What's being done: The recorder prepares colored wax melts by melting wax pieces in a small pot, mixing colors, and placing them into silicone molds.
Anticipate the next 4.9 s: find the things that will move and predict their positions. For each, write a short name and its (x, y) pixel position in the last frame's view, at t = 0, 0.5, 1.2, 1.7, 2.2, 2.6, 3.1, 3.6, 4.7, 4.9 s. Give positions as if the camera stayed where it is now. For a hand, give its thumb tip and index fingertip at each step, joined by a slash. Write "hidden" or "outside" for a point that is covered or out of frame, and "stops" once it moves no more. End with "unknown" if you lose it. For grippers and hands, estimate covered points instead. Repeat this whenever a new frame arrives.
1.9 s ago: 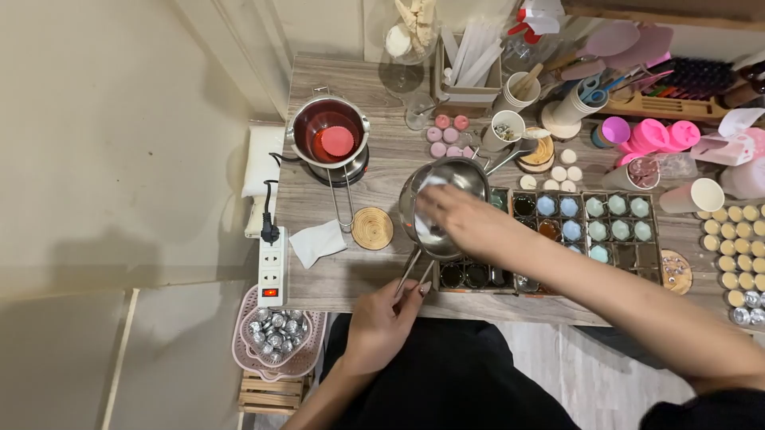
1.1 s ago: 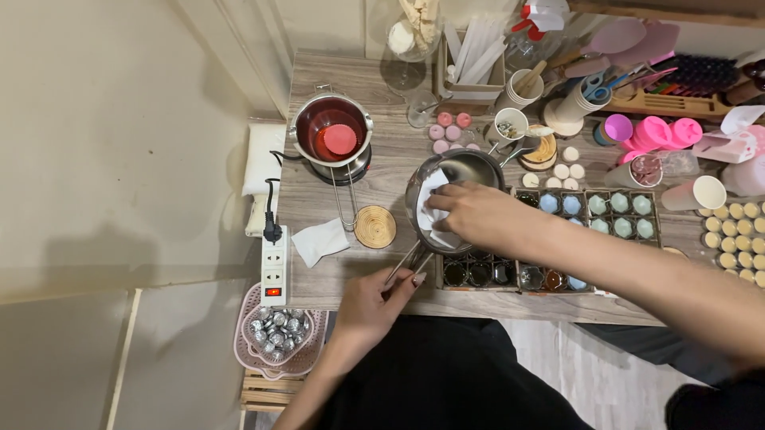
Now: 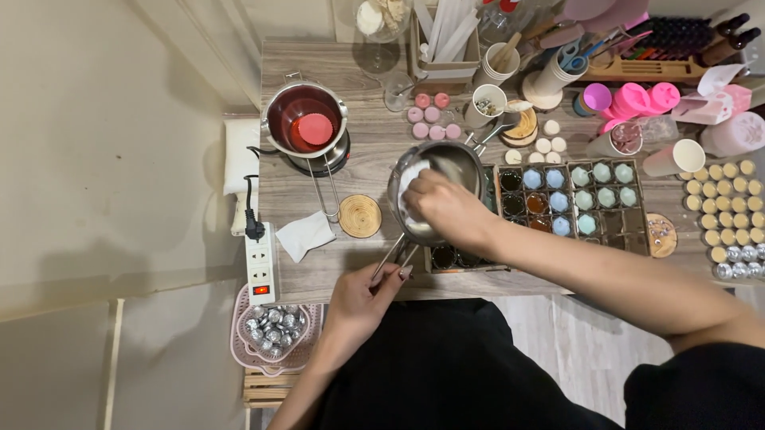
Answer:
empty steel melting pot: (438, 191) (429, 188) (468, 193) (470, 168) (498, 159) (543, 166) (607, 159) (637, 164) (499, 171) (457, 174)
white tissue: (415, 188) (424, 188) (459, 195) (474, 176) (505, 165) (549, 172) (609, 167) (634, 172) hidden hidden
white tissue: (718, 80) (718, 80) (718, 80) (718, 80) (729, 89) outside outside outside (504, 172) (446, 170)
pink tissue pack: (710, 106) (710, 106) (710, 106) (710, 106) (710, 106) (742, 100) (705, 93) stops
left hand: (401, 277)/(406, 277) (395, 273)/(398, 272) (416, 268)/(417, 264) (438, 257)/(439, 255) (491, 242)/(490, 245) (536, 258)/(534, 252) (597, 260)/(595, 256) (625, 262)/(617, 261) (477, 268)/(472, 264) (443, 268)/(441, 262)
right hand: (426, 213)/(423, 208) (454, 208)/(442, 190) (534, 201)/(521, 177) (701, 126)/(713, 110) (687, 107)/(695, 95) outside outside outside (500, 204)/(498, 201) (462, 212)/(439, 201)

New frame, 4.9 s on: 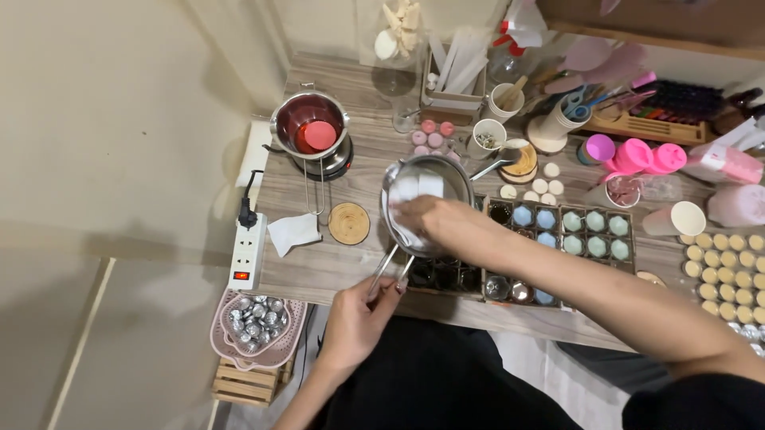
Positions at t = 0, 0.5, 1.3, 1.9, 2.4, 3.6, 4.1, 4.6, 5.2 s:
empty steel melting pot: (428, 203) (414, 191) (406, 202) (386, 219) (379, 226) (356, 214) stops
white tissue: (412, 197) (400, 194) (399, 210) (367, 218) (378, 212) (354, 200) (370, 207) (349, 208) (353, 211)
left hand: (400, 290)/(400, 285) (376, 277)/(381, 276) (370, 282)/(373, 291) (365, 288)/(365, 298) (369, 292)/(367, 305) (348, 263)/(351, 269) stops
right hand: (429, 240)/(409, 226) (424, 217)/(422, 210) (420, 230)/(417, 222) (385, 243)/(387, 248) (381, 243)/(384, 242) (369, 230)/(370, 227) (372, 234)/(373, 232) (357, 235)/(357, 232) (356, 236)/(357, 239)

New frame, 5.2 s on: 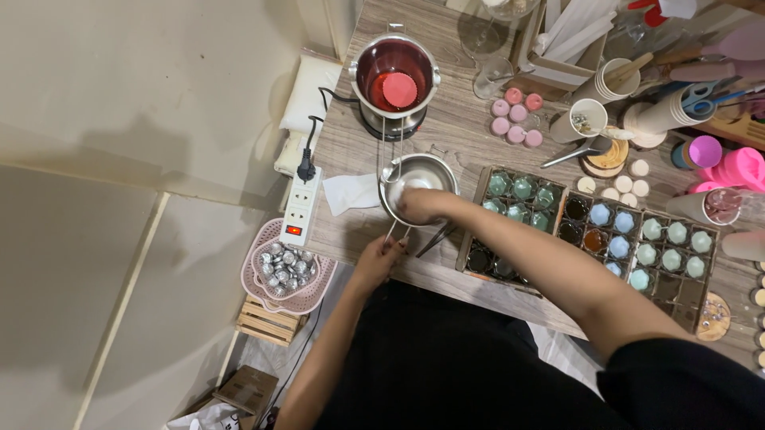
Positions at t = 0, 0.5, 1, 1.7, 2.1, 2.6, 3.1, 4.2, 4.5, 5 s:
white tissue: (412, 188) (410, 194) (434, 194) (441, 195) (404, 196) (411, 189) (418, 186) (410, 178) (412, 176) (407, 191)
right hand: (409, 214)/(408, 216) (413, 211)/(409, 208) (439, 217)/(430, 211) (454, 219)/(440, 212) (408, 206)/(402, 206) (420, 204)/(416, 202) (430, 199)/(427, 197) (419, 201)/(414, 197) (416, 203)/(417, 199) (414, 199)/(410, 204)

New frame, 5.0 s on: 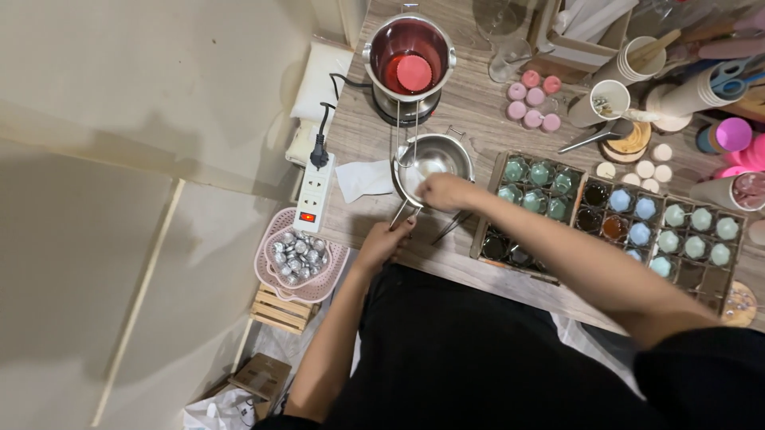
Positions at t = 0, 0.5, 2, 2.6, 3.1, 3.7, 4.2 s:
empty steel melting pot: (433, 171) (440, 172) hidden hidden hidden (369, 166) (369, 166)
white tissue: (417, 179) (478, 194) outside (711, 392) outside hidden hidden
left hand: (412, 218)/(405, 239) (411, 223)/(404, 241) outside (672, 415)/(685, 385) (718, 428)/(735, 388) (712, 389)/(719, 348) (341, 330)/(291, 304)
right hand: (425, 187)/(420, 192) (486, 195)/(476, 185) outside (703, 376)/(695, 378) (757, 397)/(713, 395) outside (566, 265)/(555, 253)

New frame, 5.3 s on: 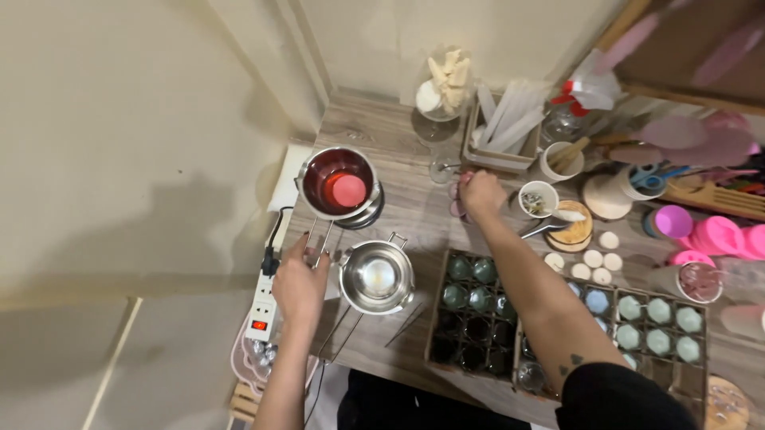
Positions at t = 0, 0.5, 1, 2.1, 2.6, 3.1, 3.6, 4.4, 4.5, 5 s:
coral pink tealight candle: (466, 178) (463, 173) (459, 181) (434, 372) (438, 367) (425, 395) (422, 403) (440, 374) (437, 356) (437, 341)
left hand: (325, 254)/(306, 233) (313, 253)/(301, 227) (301, 271)/(295, 249) (418, 328)/(436, 290) (429, 314)/(445, 289) (439, 335)/(448, 289) (439, 330)/(453, 295) (429, 311)/(448, 285) (418, 308)/(442, 282) (400, 314)/(429, 300)
right hand: (463, 176)/(473, 181) (465, 177)/(482, 186) (464, 194)/(478, 190) (437, 327)/(441, 318) (449, 325)/(456, 314) (439, 338)/(450, 329) (442, 336)/(448, 332) (456, 328)/(458, 320) (469, 325)/(469, 313) (531, 330)/(518, 326)

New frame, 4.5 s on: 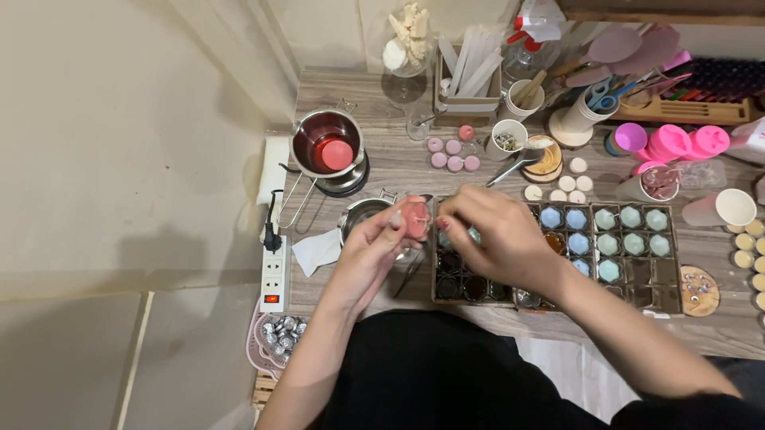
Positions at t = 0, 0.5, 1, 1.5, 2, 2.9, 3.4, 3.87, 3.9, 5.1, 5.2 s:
coral pink tealight candle: (414, 219) (404, 247) (425, 221) (391, 225) (410, 195) (345, 225) (358, 233) (364, 237) (365, 237) (349, 234) (346, 233)
small gold spoon with white handle: (534, 145) (534, 145) (534, 145) (542, 135) (460, 207) (362, 239) (370, 250) (370, 254) (370, 253) (364, 246) (362, 242)
left hand: (401, 222)/(421, 202) (389, 242)/(414, 230) (411, 221)/(421, 201) (379, 225)/(393, 208) (391, 193)/(415, 178) (330, 210)/(361, 211) (332, 209)/(362, 217) (350, 224)/(368, 231) (350, 225)/(368, 232) (334, 220)/(353, 228) (333, 219)/(353, 227)
right hand: (446, 223)/(446, 215) (510, 245)/(498, 245) (548, 155)/(568, 141) (552, 124)/(551, 139) (491, 217)/(478, 231) (378, 263)/(385, 263) (380, 269)/(392, 271) (395, 292)/(392, 283) (395, 293)/(392, 284) (376, 258)/(376, 257) (376, 256)/(375, 255)

